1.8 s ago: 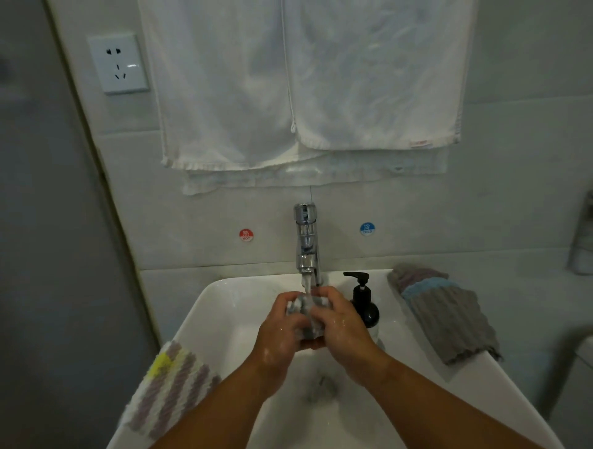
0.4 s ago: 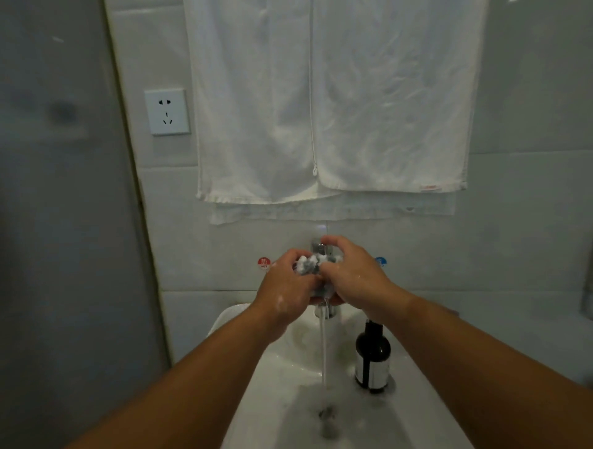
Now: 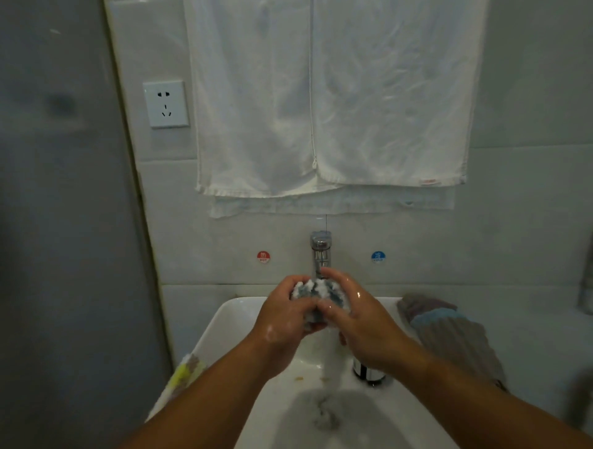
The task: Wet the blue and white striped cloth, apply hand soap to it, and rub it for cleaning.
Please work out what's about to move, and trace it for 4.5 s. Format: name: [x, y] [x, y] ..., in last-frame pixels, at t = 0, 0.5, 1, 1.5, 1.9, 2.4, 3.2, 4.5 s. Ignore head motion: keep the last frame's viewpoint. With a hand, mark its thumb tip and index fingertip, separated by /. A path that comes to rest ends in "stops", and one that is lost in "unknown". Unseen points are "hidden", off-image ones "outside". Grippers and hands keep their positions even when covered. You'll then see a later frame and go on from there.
blue and white striped cloth: [318, 296] [317, 318] [316, 337] [318, 338] [320, 339] [323, 340] [325, 352] [326, 324]
left hand: [319, 295]/[322, 284] [308, 315]/[320, 329] [304, 322]/[308, 316] [315, 328]/[322, 336] [315, 337]/[314, 343] [308, 317]/[326, 327] [316, 336]/[302, 325] [275, 313]/[275, 308]
right hand: [317, 298]/[318, 267] [318, 322]/[313, 336] [324, 318]/[317, 320] [321, 328]/[313, 344] [316, 340]/[315, 331] [320, 309]/[318, 321] [325, 331]/[328, 316] [375, 287]/[368, 291]

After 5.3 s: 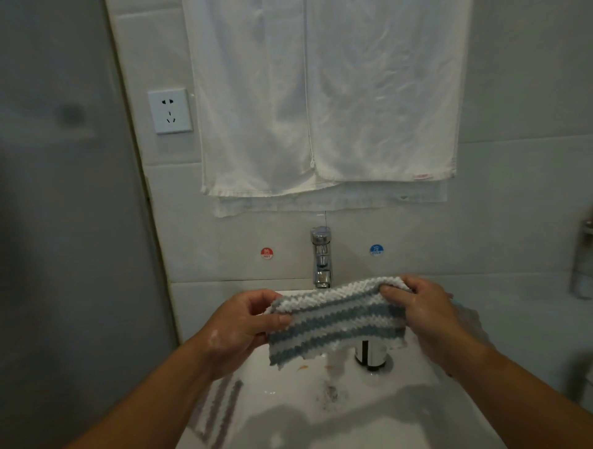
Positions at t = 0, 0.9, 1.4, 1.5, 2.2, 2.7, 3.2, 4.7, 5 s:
blue and white striped cloth: [337, 320] [327, 323] [320, 327] [319, 325] [321, 316] [323, 321] [322, 340] [332, 351] [329, 345]
left hand: [292, 323]/[289, 313] [256, 291]/[279, 301] [255, 287]/[265, 307] [246, 284]/[256, 308] [255, 291]/[260, 303] [254, 287]/[254, 303] [269, 304]/[264, 317] [311, 336]/[299, 339] [308, 324]/[301, 308]
right hand: [380, 288]/[377, 286] [369, 292]/[365, 294] [359, 313]/[362, 306] [354, 313]/[358, 305] [374, 281]/[365, 292] [378, 279]/[379, 292] [366, 297]/[371, 306] [344, 314]/[335, 316] [354, 306]/[344, 311]

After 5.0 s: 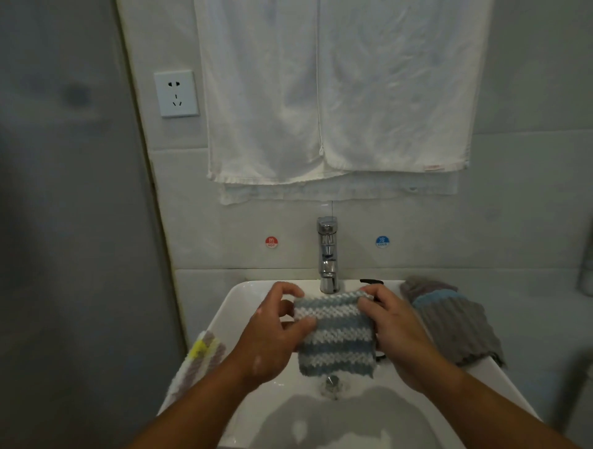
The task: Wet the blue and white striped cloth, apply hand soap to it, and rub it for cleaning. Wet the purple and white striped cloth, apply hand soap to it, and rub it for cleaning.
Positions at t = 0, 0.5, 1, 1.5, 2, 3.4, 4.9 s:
blue and white striped cloth: [335, 334] [404, 352] [486, 336] [455, 347] stops
purple and white striped cloth: [196, 366] [196, 366] [196, 366] [196, 366] [196, 366] [280, 357] [325, 401]
left hand: [314, 312]/[307, 297] [376, 348]/[380, 326] [464, 332]/[455, 304] [457, 356]/[450, 319] [259, 332]/[267, 318] [246, 321]/[254, 320] [300, 405]/[302, 368]
right hand: [361, 296]/[350, 301] [427, 358]/[408, 313] [510, 345]/[484, 315] [519, 362]/[498, 331] [335, 375]/[321, 351] [316, 347]/[315, 338] [322, 225]/[322, 220]

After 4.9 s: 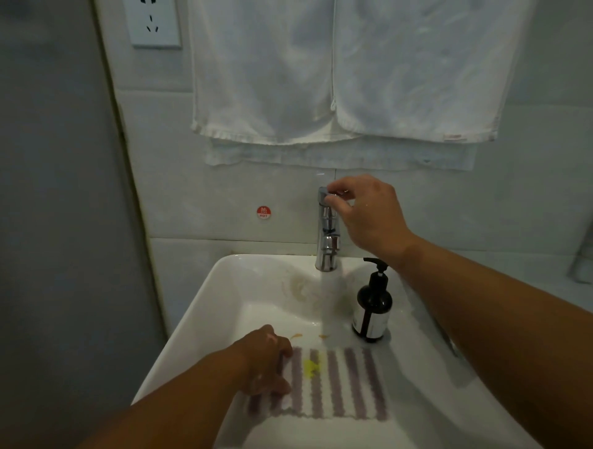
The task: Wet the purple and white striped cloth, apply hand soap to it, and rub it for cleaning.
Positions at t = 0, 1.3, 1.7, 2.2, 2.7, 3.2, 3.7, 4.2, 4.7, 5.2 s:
purple and white striped cloth: [318, 383] [309, 378] stops
left hand: [292, 388]/[293, 348] [282, 377]/[284, 340] stops
right hand: [327, 194]/[327, 188] [328, 179]/[326, 180] [328, 179]/[326, 180] [328, 179]/[326, 180] [328, 180]/[326, 179] [328, 180]/[327, 180] [327, 180]/[327, 178] [328, 187]/[328, 185] [370, 234]/[384, 206] [353, 314]/[367, 287]

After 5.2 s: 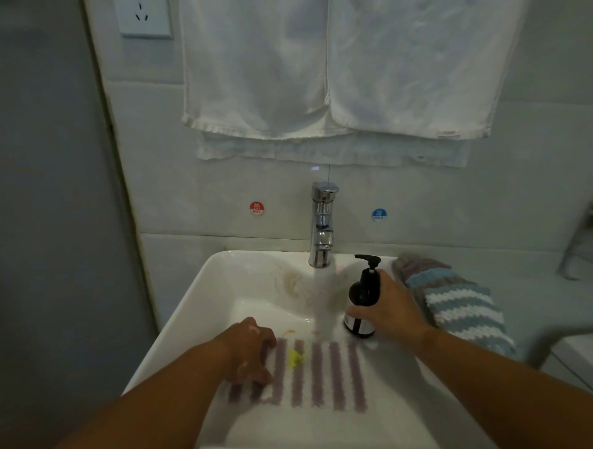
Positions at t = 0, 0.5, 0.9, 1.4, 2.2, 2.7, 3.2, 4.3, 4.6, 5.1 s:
purple and white striped cloth: [299, 374] [300, 374] [298, 374] [297, 374] [298, 375] [298, 374] [299, 375] [322, 307] [324, 305] hidden
black soap pump bottle: [363, 301] [360, 328] [352, 369] [344, 367] [365, 297] [363, 299] [377, 291] stops
left hand: [274, 378]/[276, 337] [274, 378]/[275, 338] [273, 378]/[274, 338] [274, 378]/[275, 338] [273, 379]/[275, 339] [274, 380]/[276, 340] [275, 381]/[276, 336] [304, 277]/[309, 287] [307, 261]/[315, 271] [320, 275]/[327, 285]
right hand: [346, 311]/[360, 283] [340, 340]/[327, 276] [327, 377]/[293, 306] [325, 378]/[291, 317] [343, 298]/[363, 255] [340, 309]/[363, 268] [345, 382]/[343, 345] [329, 282]/[323, 287] [325, 267]/[315, 282] [334, 265]/[326, 281]

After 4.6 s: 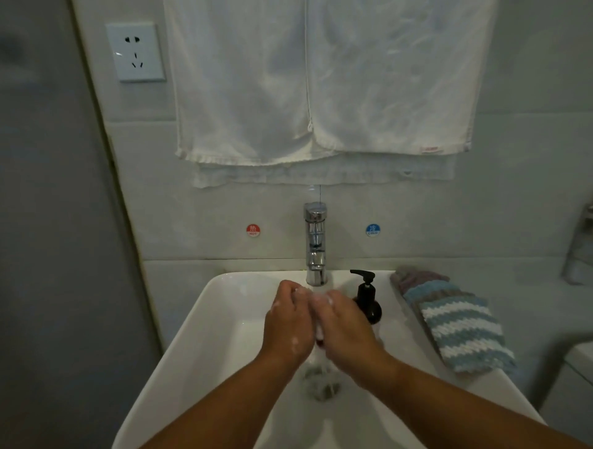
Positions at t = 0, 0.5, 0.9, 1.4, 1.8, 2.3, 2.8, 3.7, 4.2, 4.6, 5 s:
purple and white striped cloth: [318, 326] hidden hidden hidden hidden hidden [334, 330] [332, 329] [318, 320] [315, 315] [315, 313]
left hand: [300, 282]/[309, 291] [314, 295]/[322, 305] [318, 299]/[328, 316] [306, 301]/[314, 316] [301, 303]/[311, 316] [311, 306]/[321, 323] [324, 312]/[331, 333] [319, 303]/[327, 321] [301, 297]/[306, 306] stops
right hand: [317, 288]/[309, 302] [327, 284]/[320, 301] [331, 291]/[326, 308] [319, 314]/[312, 335] [314, 317]/[310, 338] [324, 300]/[319, 321] [336, 301]/[329, 320] [327, 313]/[322, 334] [315, 315]/[311, 322] [317, 308]/[311, 311] [319, 309]/[312, 311]

